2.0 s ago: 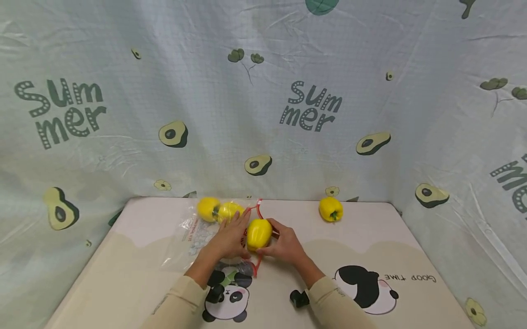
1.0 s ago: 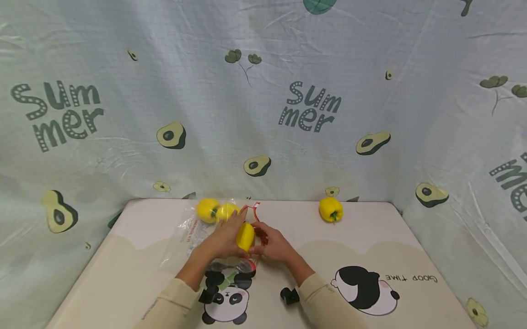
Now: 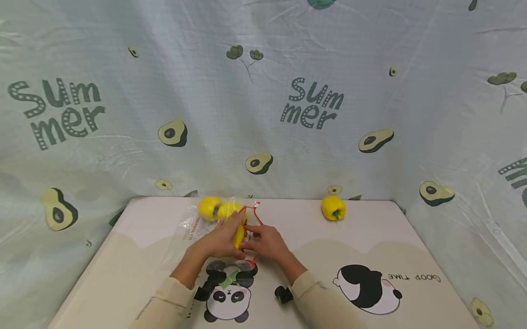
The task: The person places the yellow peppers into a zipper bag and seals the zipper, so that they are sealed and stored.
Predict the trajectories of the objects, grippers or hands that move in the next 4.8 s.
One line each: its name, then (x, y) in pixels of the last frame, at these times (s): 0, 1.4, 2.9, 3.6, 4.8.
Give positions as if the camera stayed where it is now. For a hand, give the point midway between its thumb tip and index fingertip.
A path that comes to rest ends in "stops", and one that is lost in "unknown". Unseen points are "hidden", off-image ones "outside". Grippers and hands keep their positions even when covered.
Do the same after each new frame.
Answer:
yellow bell pepper: (333, 208) (333, 208) (326, 213) (312, 221) (285, 235)
right hand: (238, 236) (271, 217) (327, 211) (314, 219) (286, 232)

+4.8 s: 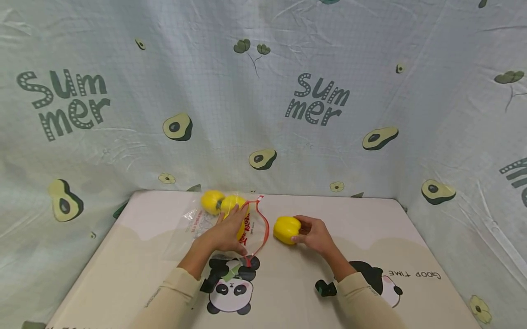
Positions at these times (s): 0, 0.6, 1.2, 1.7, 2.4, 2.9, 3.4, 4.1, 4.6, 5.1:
yellow bell pepper: (240, 230) (240, 230) (228, 226) (218, 222) (206, 225) (201, 224) (199, 223) stops
yellow bell pepper: (287, 230) (267, 232) (255, 232) (252, 229) (244, 229) (239, 230) (237, 231) stops
right hand: (288, 227) (268, 230) (257, 229) (252, 229) (240, 229) (236, 230) unknown

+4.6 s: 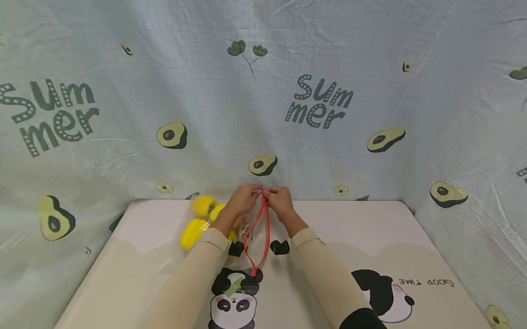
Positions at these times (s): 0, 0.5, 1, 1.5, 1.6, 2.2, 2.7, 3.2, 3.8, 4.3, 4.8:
right hand: (259, 191) (260, 192) (259, 193) (258, 195) (259, 195) (258, 197) (258, 201) (258, 204) (258, 206) stops

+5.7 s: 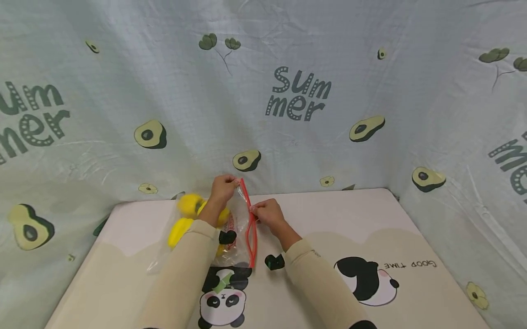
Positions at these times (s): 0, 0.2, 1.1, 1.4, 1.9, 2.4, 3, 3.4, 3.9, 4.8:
right hand: (247, 209) (248, 211) (248, 215) (249, 217) (249, 221) (250, 224) (251, 228) (251, 232) (254, 237) (257, 249)

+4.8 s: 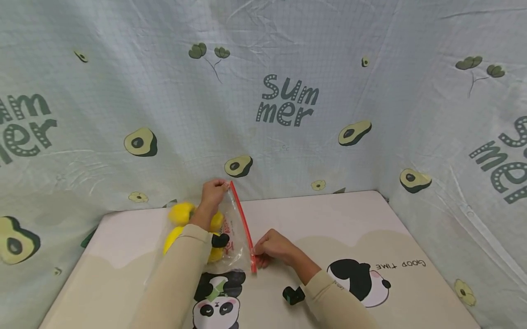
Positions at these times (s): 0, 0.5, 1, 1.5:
right hand: (250, 255) (250, 260) (250, 265) (251, 267)

